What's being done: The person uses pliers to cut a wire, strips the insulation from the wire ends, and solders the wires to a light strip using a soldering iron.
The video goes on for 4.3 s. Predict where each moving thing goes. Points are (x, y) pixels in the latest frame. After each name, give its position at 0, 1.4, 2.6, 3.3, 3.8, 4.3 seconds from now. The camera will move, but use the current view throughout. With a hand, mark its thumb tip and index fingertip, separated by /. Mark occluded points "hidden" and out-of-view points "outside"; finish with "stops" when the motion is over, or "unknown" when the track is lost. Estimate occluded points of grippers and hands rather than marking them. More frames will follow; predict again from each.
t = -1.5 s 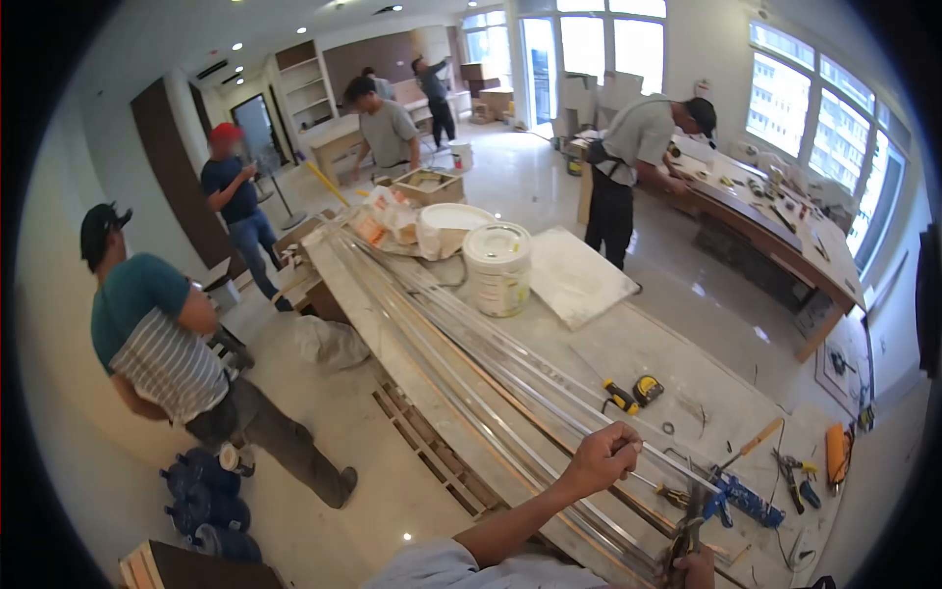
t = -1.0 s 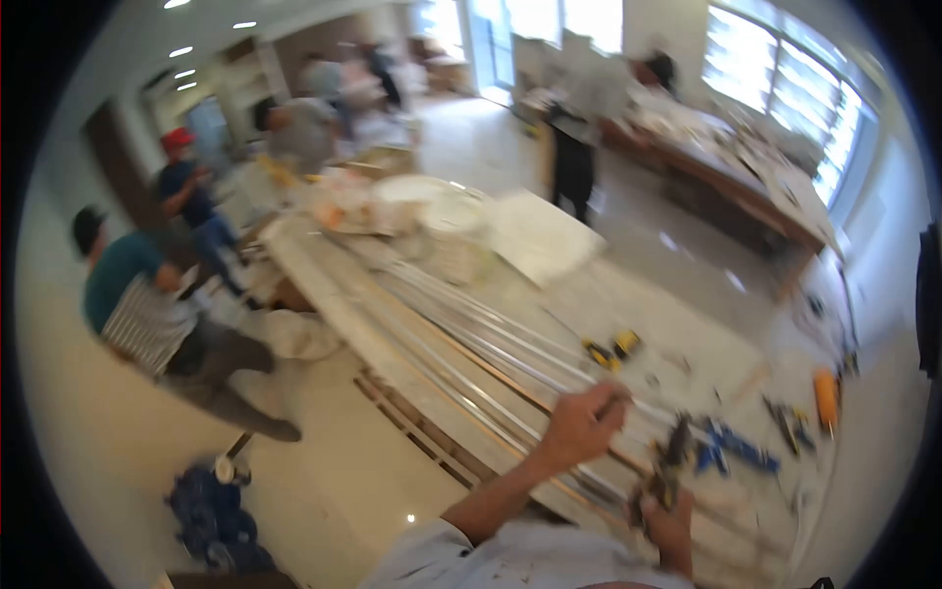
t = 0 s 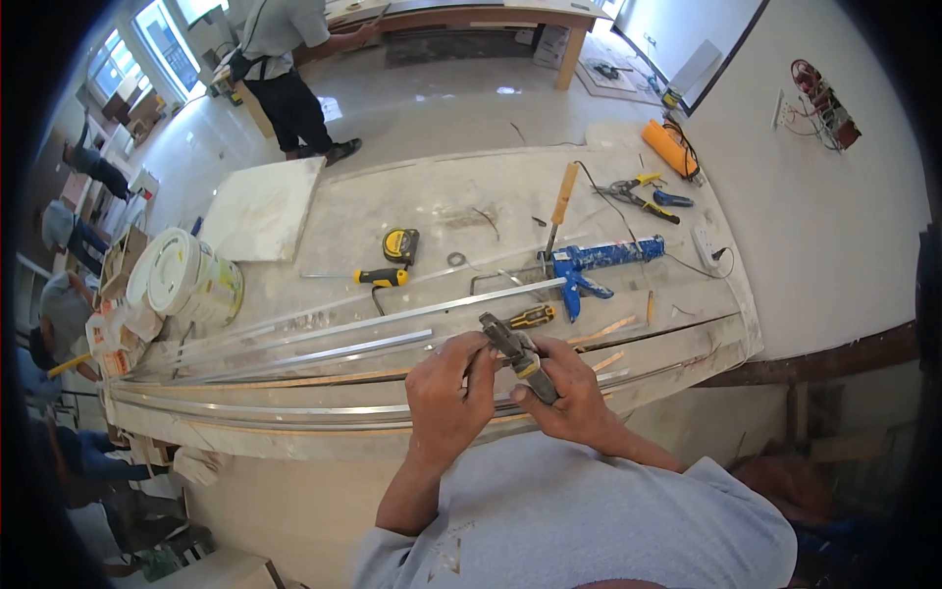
black and yellow pliers: (518, 356) (517, 361) (457, 462) (425, 462) (405, 443) (397, 412)
short red and black wire: (493, 348) (475, 382) (406, 457) (379, 459) (364, 441) (378, 396)
left hand: (483, 344)/(484, 339) (481, 387)/(490, 380) (410, 452)/(406, 440) (391, 454)/(383, 455) (374, 435)/(367, 436) (375, 396)/(375, 390)
right hand: (514, 391)/(524, 362) (532, 361)/(536, 347) (469, 461)/(477, 445) (450, 460)/(449, 439) (436, 441)/(440, 421) (429, 416)/(428, 397)

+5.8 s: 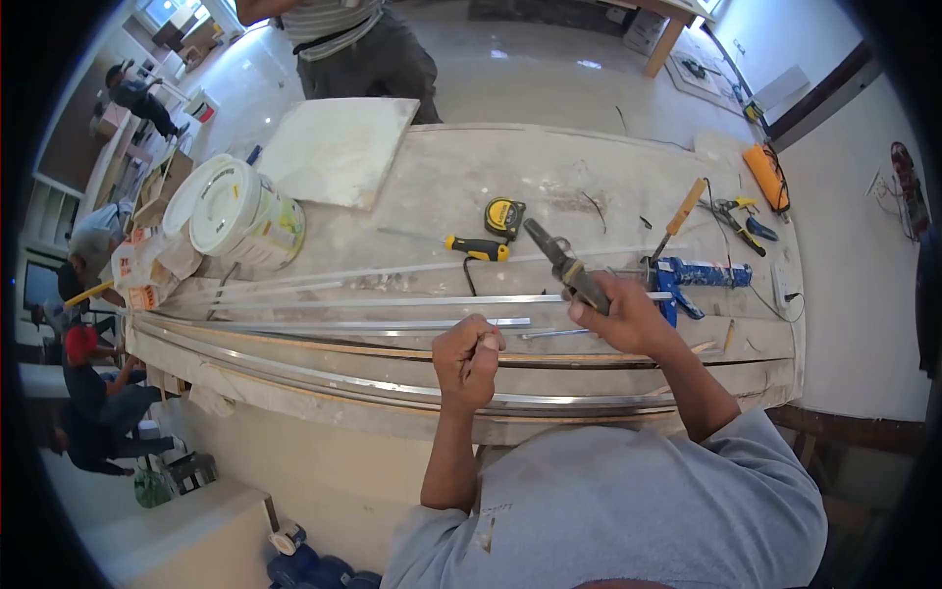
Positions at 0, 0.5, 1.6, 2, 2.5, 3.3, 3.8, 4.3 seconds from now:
black and yellow pliers: (568, 269) (585, 166) (579, 176) stops
short red and black wire: (490, 336) hidden (552, 440) (657, 422) (721, 418) (714, 424) (709, 403) (711, 401)
left hand: (491, 333)/(495, 337) (523, 340)/(531, 330) (544, 448)/(539, 440) (645, 426)/(638, 432) (714, 418)/(718, 415) (705, 427)/(708, 424) (707, 412)/(696, 389) (711, 412)/(703, 395)
right hand: (572, 304)/(581, 294) (587, 188)/(600, 180) (560, 436)/(562, 432) (667, 418)/(673, 417) (728, 416)/(736, 407) (722, 423)/(727, 413) (725, 402)/(717, 403) (723, 396)/(720, 398)

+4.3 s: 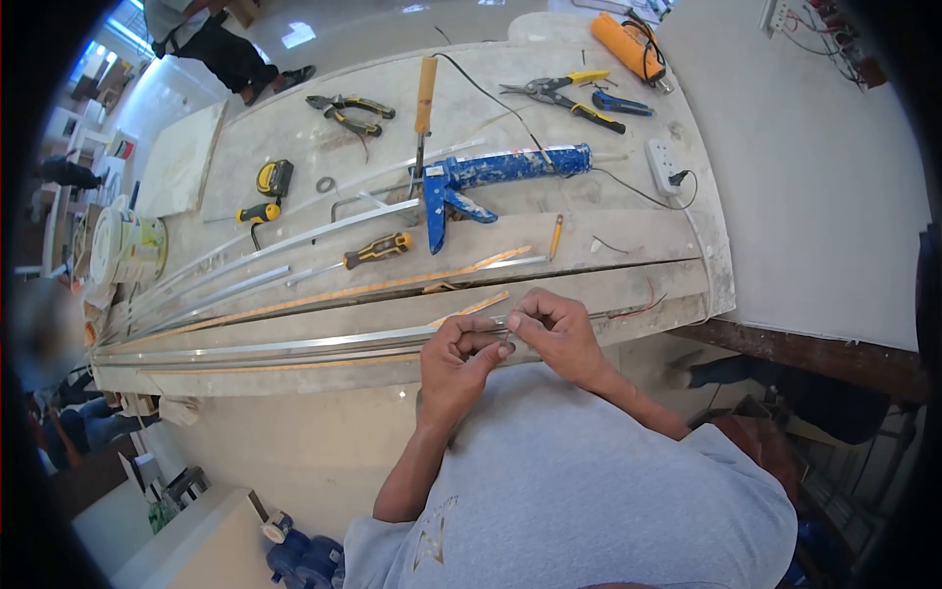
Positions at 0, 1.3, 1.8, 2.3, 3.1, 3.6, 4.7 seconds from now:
short red and black wire: (497, 327) (523, 286) (526, 283) (521, 286) (524, 280) (525, 288) (509, 283)
aluminium channel with orange light strip: (291, 345) (291, 345) (291, 345) (333, 341) (325, 345) (268, 353) (310, 345)
left hand: (505, 342)/(488, 319) (531, 359)/(516, 294) (553, 353)/(516, 287) (508, 330)/(485, 304) (397, 319)/(370, 337) (383, 325)/(353, 335) (542, 319)/(525, 306)
right hand: (512, 318)/(514, 321) (532, 286)/(535, 278) (538, 286)/(535, 276) (538, 283)/(533, 276) (537, 277)/(535, 272) (533, 289)/(532, 284) (523, 279)/(517, 274)

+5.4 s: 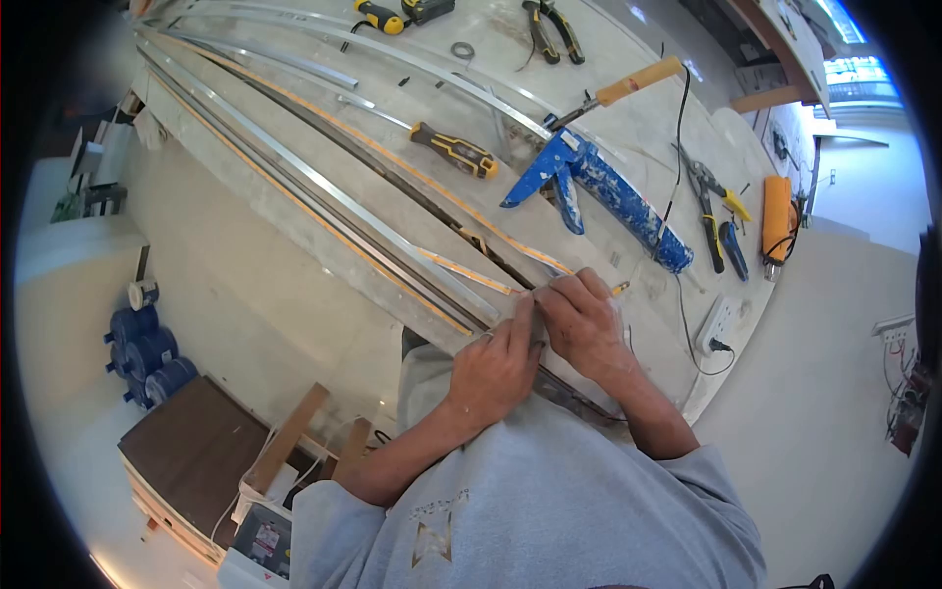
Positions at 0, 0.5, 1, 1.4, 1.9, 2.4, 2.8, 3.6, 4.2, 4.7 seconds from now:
right hand: (548, 308)/(542, 294) (550, 309)/(542, 295) (553, 311)/(544, 296) (550, 310)/(545, 296) (547, 311)/(543, 293) (549, 311)/(543, 294) (567, 291)/(563, 275) (562, 307)/(558, 300) stops

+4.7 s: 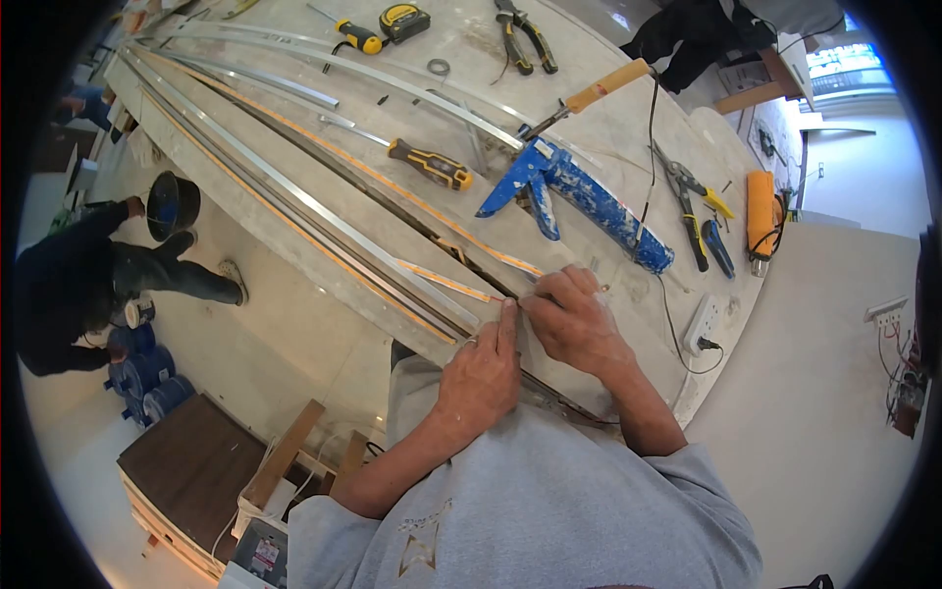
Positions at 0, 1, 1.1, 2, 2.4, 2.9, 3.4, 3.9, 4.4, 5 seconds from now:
wooden-handled soldering iron: (587, 96) (616, 89) (632, 107) (581, 248) stops
right hand: (539, 311)/(535, 305) (631, 75)/(629, 73) (658, 97)/(653, 91) (600, 228)/(604, 216) (595, 229)/(600, 218) (593, 226)/(596, 221) (594, 218)/(593, 222) (592, 217)/(594, 223) (597, 222)/(594, 224) (597, 224)/(594, 226)

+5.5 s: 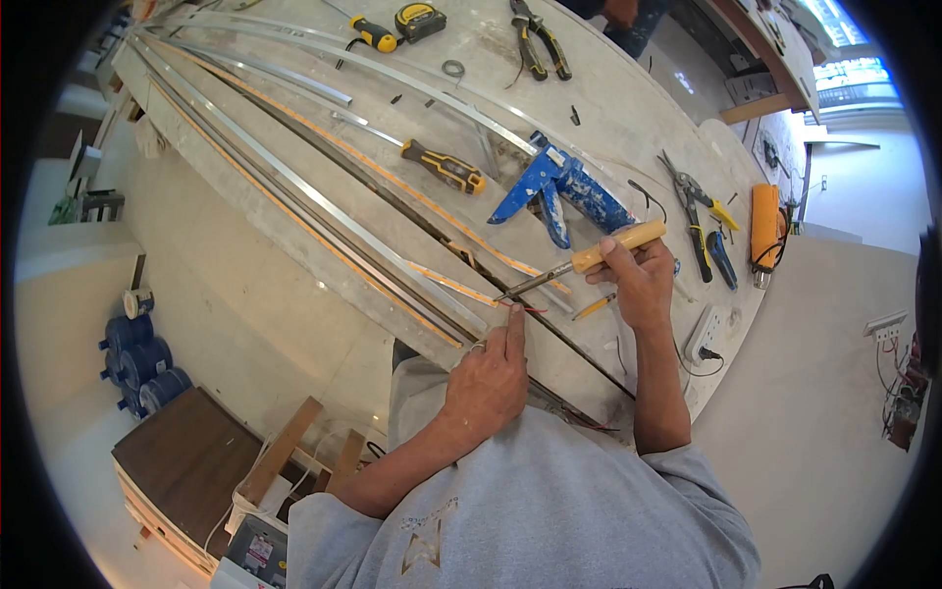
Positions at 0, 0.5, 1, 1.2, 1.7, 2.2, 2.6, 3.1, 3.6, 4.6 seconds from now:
right hand: (605, 235)/(606, 236) (606, 235)/(606, 238) (617, 240)/(611, 243) (615, 242)/(611, 244) (611, 242)/(609, 243) (609, 248)/(617, 242) (608, 250)/(617, 243) (607, 254)/(619, 246) (605, 265)/(620, 253) (611, 263)/(624, 253)

